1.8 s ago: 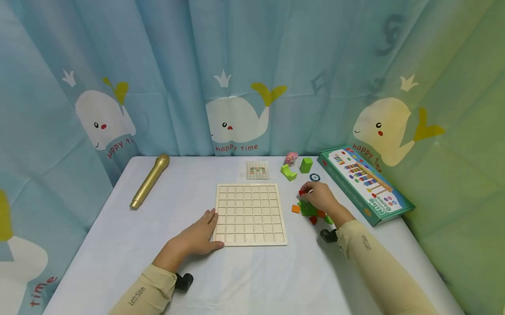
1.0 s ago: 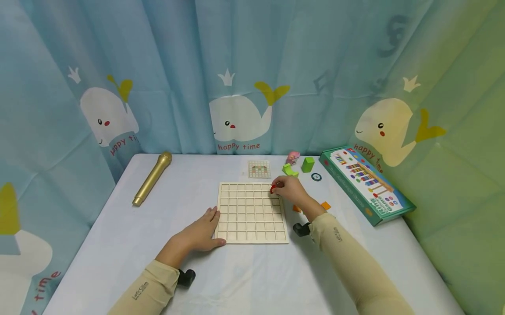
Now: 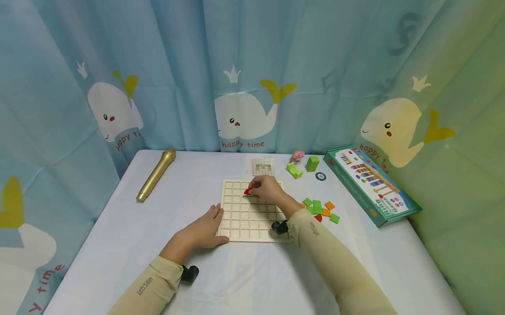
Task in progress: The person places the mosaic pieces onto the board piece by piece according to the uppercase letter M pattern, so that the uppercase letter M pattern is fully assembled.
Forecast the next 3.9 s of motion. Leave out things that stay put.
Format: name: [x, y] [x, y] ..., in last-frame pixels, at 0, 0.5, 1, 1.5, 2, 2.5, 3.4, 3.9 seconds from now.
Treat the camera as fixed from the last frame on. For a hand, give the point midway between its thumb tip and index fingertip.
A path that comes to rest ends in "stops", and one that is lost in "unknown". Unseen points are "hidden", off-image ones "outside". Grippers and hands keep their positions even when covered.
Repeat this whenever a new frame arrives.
red quarter-circle mosaic tile: [248, 192] [238, 197] stops
right hand: [258, 191] [248, 196] [246, 198] [249, 195] [282, 195] [312, 202] [343, 217] [343, 219]

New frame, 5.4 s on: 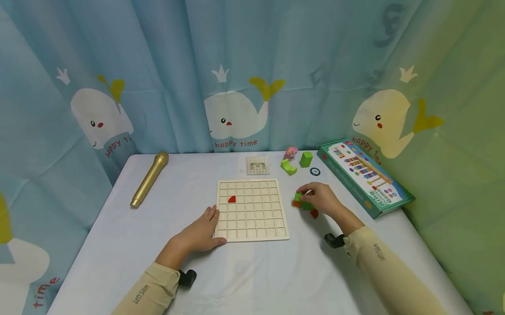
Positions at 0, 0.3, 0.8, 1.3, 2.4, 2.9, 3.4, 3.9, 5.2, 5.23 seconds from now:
green square mosaic tile: [298, 197] [288, 196] [271, 195] [257, 194] [241, 198] stops
right hand: [308, 196] [297, 195] [280, 193] [266, 193] [249, 196] [249, 197] [257, 193] [279, 189] [326, 194] [327, 194]

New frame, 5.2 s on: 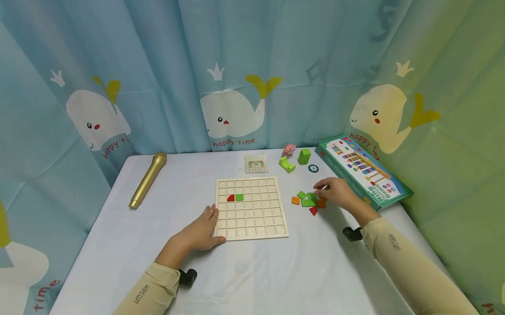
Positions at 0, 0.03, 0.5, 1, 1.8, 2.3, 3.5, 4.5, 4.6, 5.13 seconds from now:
orange square mosaic tile: hidden hidden [323, 197] [323, 196] [319, 191] [308, 186] [277, 188] [257, 193] [255, 193] [250, 195]
right hand: [325, 191] [325, 191] [332, 194] [333, 195] [329, 191] [317, 185] [286, 186] [267, 191] [265, 191] [259, 192]

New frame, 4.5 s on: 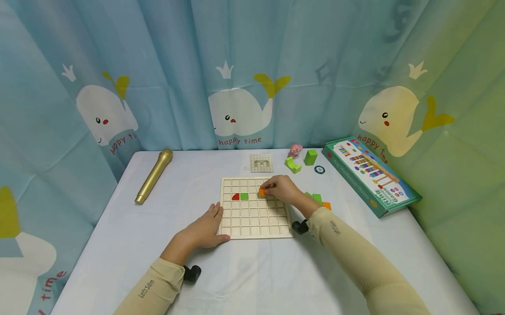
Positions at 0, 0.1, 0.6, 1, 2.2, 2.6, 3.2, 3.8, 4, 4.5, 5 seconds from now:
right hand: [272, 191] [271, 191] [265, 192] [263, 194] [280, 189] [294, 190] [314, 190] [325, 195] [327, 196] [326, 196] [326, 192]

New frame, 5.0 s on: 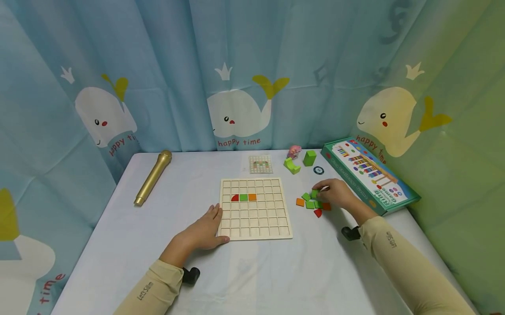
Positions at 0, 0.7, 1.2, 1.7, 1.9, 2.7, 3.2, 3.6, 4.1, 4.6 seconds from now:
green square mosaic tile: [314, 193] [301, 191] [288, 188] [278, 189] [274, 190] [263, 195] stops
right hand: [325, 192] [310, 189] [298, 186] [288, 187] [285, 188] [273, 193] [271, 194] [270, 196] [271, 195] [285, 190]

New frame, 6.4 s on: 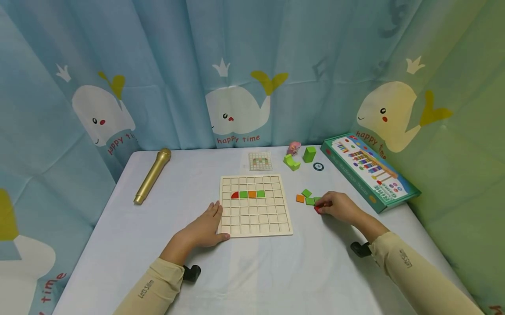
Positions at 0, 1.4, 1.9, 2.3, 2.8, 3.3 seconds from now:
red quarter-circle mosaic tile: [318, 208] [311, 203] [302, 197] [296, 194] [286, 192] [276, 192]
right hand: [326, 208] [320, 205] [312, 198] [305, 193] [296, 192] [285, 192]

